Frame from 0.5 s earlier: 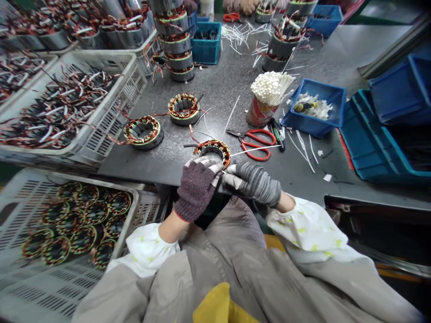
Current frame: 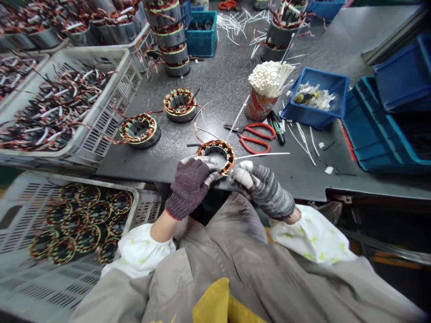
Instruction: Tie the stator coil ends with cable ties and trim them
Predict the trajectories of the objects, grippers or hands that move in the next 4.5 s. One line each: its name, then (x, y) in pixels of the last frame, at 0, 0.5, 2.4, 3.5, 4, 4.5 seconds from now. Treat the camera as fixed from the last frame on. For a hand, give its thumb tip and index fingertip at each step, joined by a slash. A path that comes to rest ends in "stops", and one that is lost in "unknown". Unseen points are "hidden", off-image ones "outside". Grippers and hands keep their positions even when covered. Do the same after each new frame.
copper-wound stator ring: (215, 158) (225, 161) (218, 159) (213, 159) stops
red-handled scissors: (253, 135) (253, 135) (265, 171) (261, 161) (255, 182) (263, 150)
white cable tie: (206, 134) (207, 131) (210, 132) (208, 133) (213, 157) (208, 135)
white cable tie: (263, 154) (276, 169) hidden hidden hidden hidden
white cable tie: (238, 117) (257, 125) (247, 119) (239, 116) stops
left hand: (214, 173)/(216, 169) (225, 181)/(229, 177) (211, 173)/(213, 171) (210, 178)/(213, 169) (203, 178)/(208, 160) (226, 182)/(219, 170)

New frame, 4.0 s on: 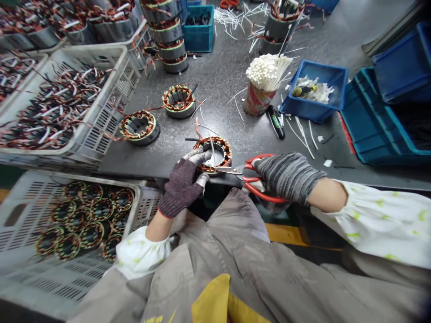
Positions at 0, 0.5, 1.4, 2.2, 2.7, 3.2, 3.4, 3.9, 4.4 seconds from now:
copper-wound stator ring: (213, 153) (213, 156) (122, 102) (136, 97) (142, 83) stops
copper-wound stator ring: (179, 100) (179, 100) (182, 107) (214, 108) (196, 142) (198, 149) (197, 147) stops
red-handled scissors: (253, 176) (262, 145) (269, 136) stops
white cable tie: (213, 153) (208, 131) hidden hidden hidden hidden hidden hidden hidden
left hand: (203, 172)/(207, 155) (226, 177)/(218, 166) (142, 122)/(133, 110) (151, 117)/(143, 109) (191, 162)/(203, 150) (160, 137)/(172, 134) (198, 185)/(205, 177) (192, 164)/(200, 154) (196, 161)/(203, 152)
right hand: (249, 184)/(255, 178) (257, 147)/(262, 147) (178, 122)/(181, 115) (210, 122)/(213, 118) (203, 162)/(198, 151) (243, 136)/(241, 132) (199, 164)/(202, 157) (217, 145)/(216, 146) (294, 55)/(291, 65)

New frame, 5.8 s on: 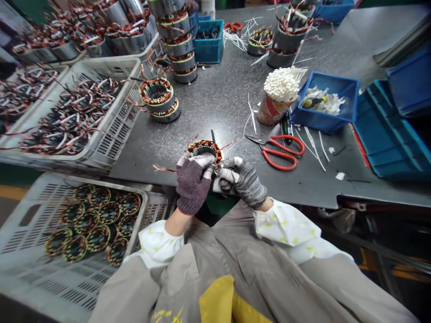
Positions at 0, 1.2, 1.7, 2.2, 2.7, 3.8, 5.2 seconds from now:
copper-wound stator ring: (203, 155) (203, 160) (206, 156) (220, 167) (215, 168) (209, 155) (207, 155)
white cable tie: (218, 172) (216, 174) (212, 175) (222, 165) hidden (230, 125) (233, 122)
left hand: (209, 167)/(213, 160) (211, 177)/(214, 167) (207, 178)/(208, 172) (216, 187)/(222, 177) (219, 182)/(220, 181) (211, 171)/(216, 161) (213, 166)/(214, 155)
right hand: (217, 171)/(221, 172) (218, 178)/(218, 183) (219, 168)/(216, 176) unknown

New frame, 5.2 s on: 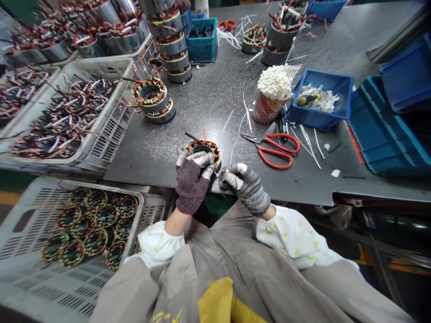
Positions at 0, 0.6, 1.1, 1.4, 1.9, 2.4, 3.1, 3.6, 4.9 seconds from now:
copper-wound stator ring: (203, 155) (202, 155) (201, 156) (203, 157) (212, 162) (207, 163) (204, 156) stops
white cable tie: (228, 121) (229, 124) (228, 125) (230, 125) (247, 185) (244, 160) (236, 127) stops
white cable tie: (217, 175) (217, 170) (215, 169) (216, 170) (223, 145) (229, 121) (202, 113) stops
white cable tie: hidden hidden hidden hidden hidden hidden hidden (234, 170) (223, 182)
left hand: (209, 166)/(209, 155) (212, 174)/(217, 166) (210, 173)/(213, 163) (207, 175)/(211, 168) (202, 179)/(212, 176) (202, 185)/(214, 177) (211, 171)/(214, 163) stops
right hand: (221, 175)/(221, 175) (210, 173)/(213, 173) (215, 172)/(222, 176) (223, 167)/(221, 175) (219, 178)/(213, 176) (251, 143)/(249, 138) (341, 57)/(341, 69) (238, 204)/(231, 193) (238, 205)/(235, 207)

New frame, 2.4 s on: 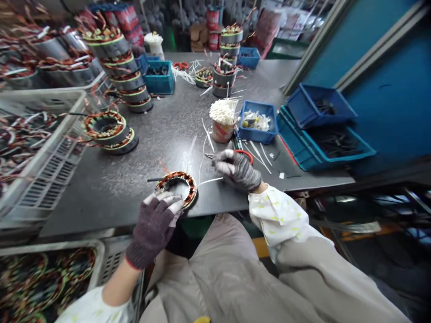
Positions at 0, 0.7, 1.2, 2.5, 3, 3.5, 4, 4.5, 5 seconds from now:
copper-wound stator ring: (177, 190) (172, 184) (174, 182) stops
white cable tie: (211, 181) (199, 153) stops
white cable tie: (192, 148) (165, 144) stops
white cable tie: hidden hidden (202, 193) (194, 207) (196, 208) (195, 207) (196, 206) (193, 204) (197, 207)
left hand: (174, 215)/(186, 203) (182, 197)/(184, 188) stops
right hand: (213, 165)/(212, 160) (258, 100)/(262, 106) (211, 227)/(202, 217) (211, 228)/(208, 231) (212, 227)/(208, 231) (210, 226)/(206, 229) (211, 224)/(209, 229) (209, 223)/(206, 226) (212, 225)/(210, 228)

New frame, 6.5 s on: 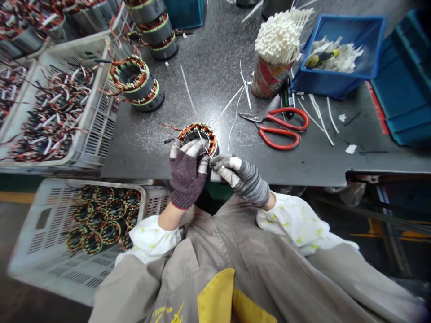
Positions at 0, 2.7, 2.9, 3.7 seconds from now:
copper-wound stator ring: (198, 141) (214, 154) (198, 153) (202, 146)
red-handled scissors: (279, 127) (279, 127) (279, 127) (268, 150)
white cable tie: (231, 101) hidden hidden (241, 138)
white cable tie: (188, 90) hidden hidden (220, 95)
left hand: (204, 160)/(205, 144) (216, 174)/(220, 166) (213, 177)/(218, 173) (198, 161)/(201, 160)

